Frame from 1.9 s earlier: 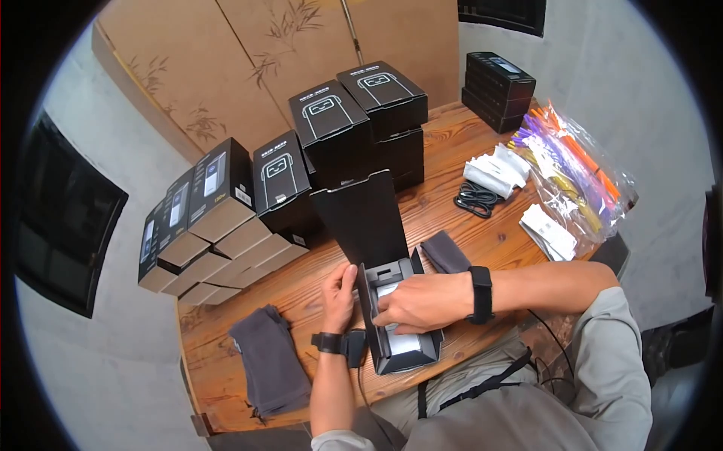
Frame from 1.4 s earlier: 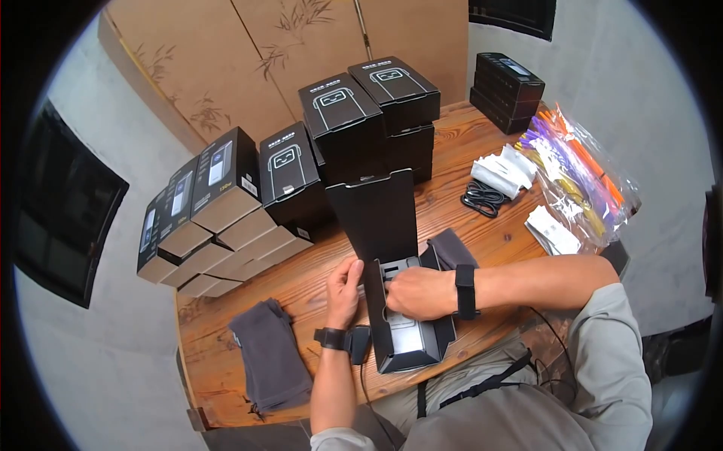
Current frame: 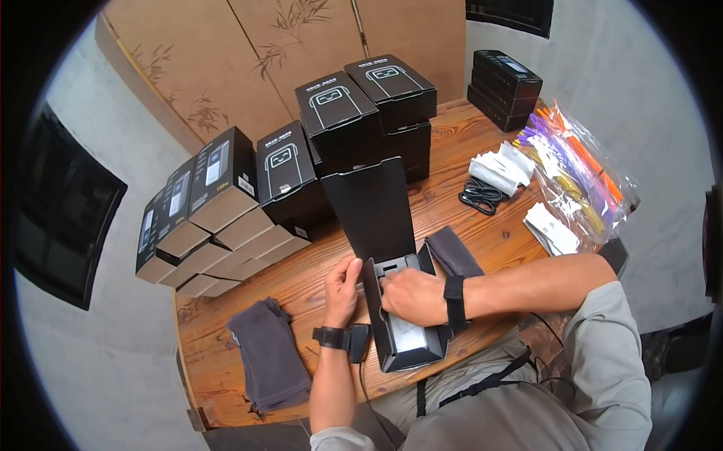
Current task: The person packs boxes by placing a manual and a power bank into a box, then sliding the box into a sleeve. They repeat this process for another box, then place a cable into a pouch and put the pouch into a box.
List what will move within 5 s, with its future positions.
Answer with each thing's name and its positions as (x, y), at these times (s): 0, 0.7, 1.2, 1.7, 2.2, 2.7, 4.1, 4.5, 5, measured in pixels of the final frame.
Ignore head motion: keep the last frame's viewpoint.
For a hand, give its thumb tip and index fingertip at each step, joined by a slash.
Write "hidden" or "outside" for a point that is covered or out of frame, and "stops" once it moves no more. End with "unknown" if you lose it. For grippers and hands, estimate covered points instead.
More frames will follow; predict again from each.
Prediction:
white paper manual: (406, 327) (405, 327) (405, 327) (406, 327) (406, 327) (412, 327) (404, 313) (405, 313) (402, 303)
right hand: (398, 306)/(400, 303) (401, 309)/(403, 305) (401, 309)/(402, 303) (401, 309)/(403, 304) (401, 309)/(401, 305) (408, 310)/(409, 306) (421, 325)/(421, 307) (415, 318)/(415, 308) (411, 307)/(412, 304)

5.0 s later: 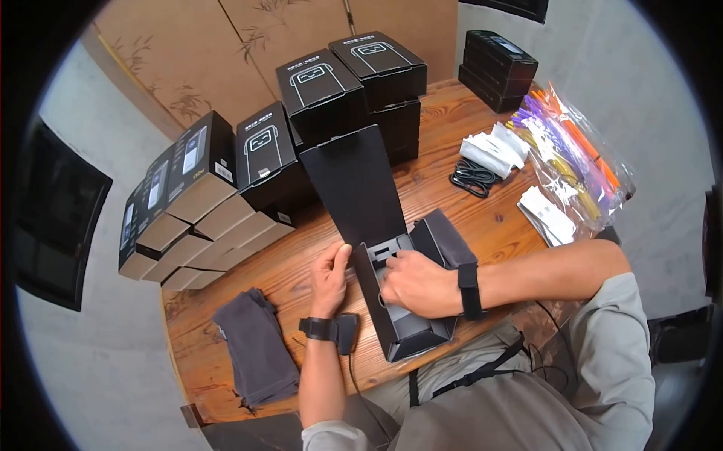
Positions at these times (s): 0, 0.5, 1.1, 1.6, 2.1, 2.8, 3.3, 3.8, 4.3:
white paper manual: (391, 291) (478, 228) (504, 270) (501, 273) (498, 276) (499, 279) (534, 217) (548, 216) (550, 218)
right hand: (401, 295)/(402, 292) (483, 240)/(489, 219) (510, 276)/(511, 227) (511, 288)/(498, 252) (516, 276)/(504, 257) (510, 287)/(502, 264) (546, 224)/(545, 219) (549, 214)/(549, 194) (451, 298)/(441, 265)

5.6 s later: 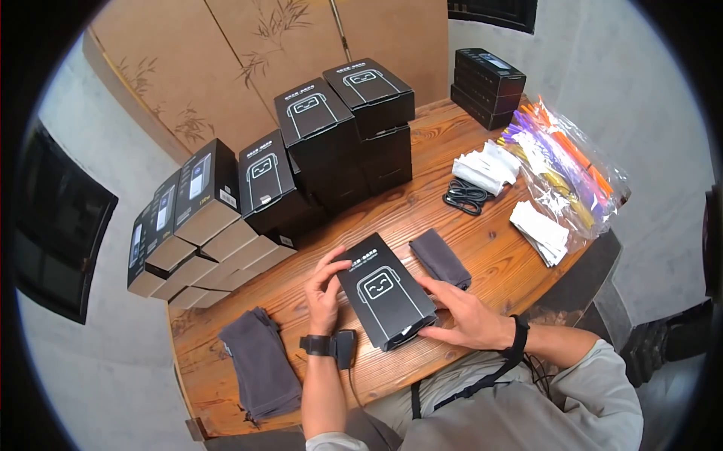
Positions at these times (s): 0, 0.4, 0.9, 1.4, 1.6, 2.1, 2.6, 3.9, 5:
black cardboard box with robot drawing: (383, 291) (384, 291) (384, 291) (383, 291) (383, 290) (383, 292) (381, 296) (312, 253) (260, 167)
left hand: (339, 278)/(350, 264) (339, 285)/(352, 264) (349, 279)/(354, 265) (348, 274)/(340, 247) (349, 274)/(340, 247) (349, 275)/(337, 245) (343, 275)/(328, 245) (316, 275)/(326, 262) (325, 265)/(333, 255)
right hand: (426, 335)/(421, 280) (424, 336)/(408, 299) (427, 332)/(406, 323) (427, 332)/(411, 320) (431, 332)/(410, 325) (428, 334)/(413, 300) (424, 338)/(418, 285) (386, 287)/(362, 279) (283, 168)/(292, 183)

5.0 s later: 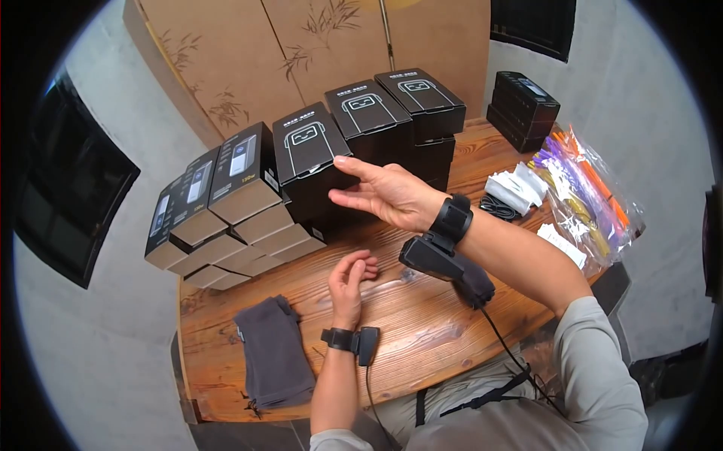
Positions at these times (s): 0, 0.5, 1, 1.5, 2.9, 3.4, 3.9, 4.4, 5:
black cardboard box with robot drawing: (312, 154) (313, 153) (308, 145) (308, 141) (305, 135) stops
gray fabric drawstring pouch: (473, 283) (473, 283) (473, 283) (473, 283) (428, 254) (430, 241) (432, 238) (416, 239) (424, 242)
left hand: (359, 261)/(367, 252) (363, 261)/(370, 253) (366, 262)/(372, 254) (367, 261)/(373, 254) (379, 260)/(381, 250) (415, 245)/(405, 230) (428, 261)/(405, 234) (398, 249)/(384, 232) (378, 242)/(378, 227)
right hand: (341, 158)/(340, 175) (323, 154)/(321, 200) (321, 138)/(319, 176) (317, 137)/(317, 187) (426, 258)/(418, 253) (430, 246)/(416, 245) (437, 264)/(420, 232) (431, 247)/(419, 240) (447, 224)/(438, 229)

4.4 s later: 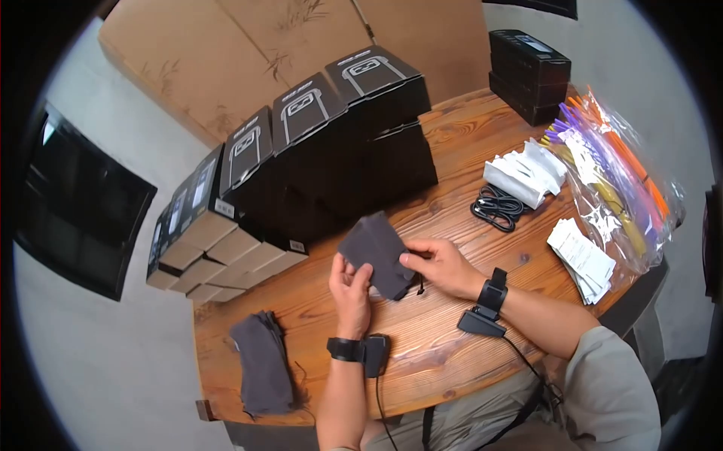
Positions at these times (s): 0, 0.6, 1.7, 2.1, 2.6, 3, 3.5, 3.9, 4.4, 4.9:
gray fabric drawstring pouch: (380, 255) (384, 260) (391, 260) (386, 271) (379, 263) (391, 260) (382, 271) (375, 274) (378, 281) (387, 277)
left hand: (367, 264)/(355, 243) (340, 260)/(347, 239) (353, 261)/(337, 244) (334, 262)/(327, 246) (340, 264)/(340, 241) (366, 272)/(364, 244) (358, 271)/(363, 262) (359, 274)/(364, 263) (360, 277)/(364, 267) (372, 279)/(374, 268)
right hand: (404, 261)/(394, 251) (421, 233)/(412, 239) (445, 211)/(436, 196) (434, 222)/(424, 214) (403, 302)/(385, 279) (413, 271)/(402, 260) (415, 266)/(409, 250) stops

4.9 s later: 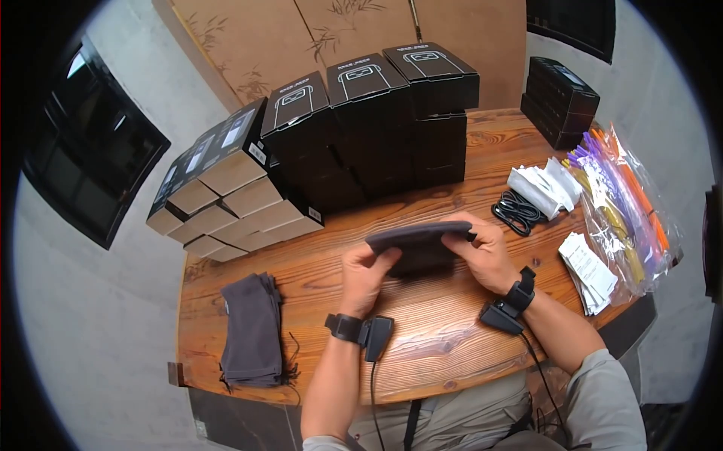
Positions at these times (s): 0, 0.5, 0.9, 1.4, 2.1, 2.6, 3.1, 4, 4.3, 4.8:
gray fabric drawstring pouch: (419, 246) (410, 241) (424, 242) (426, 239) (433, 263) (438, 264) (454, 229) (444, 285) (450, 284) (429, 287)
coiled black cable with white packet: hidden hidden hidden hidden hidden hidden (417, 291) (363, 244) (373, 246) (377, 246)
left hand: (397, 251)/(400, 241) (386, 246)/(389, 239) (398, 252)/(403, 244) (404, 253)/(409, 249) (400, 249)/(403, 238) (405, 253)/(408, 242) (422, 268)/(419, 236) (358, 228)/(350, 215) (367, 230)/(361, 216) (371, 230)/(365, 216)
right hand: (444, 241)/(437, 232) (436, 250)/(429, 239) (438, 250)/(433, 237) (445, 235)/(439, 226) (445, 251)/(436, 233) (449, 246)/(438, 231) (470, 218)/(465, 208) (438, 249)/(430, 251) (445, 249)/(433, 257) (435, 257)/(425, 260)

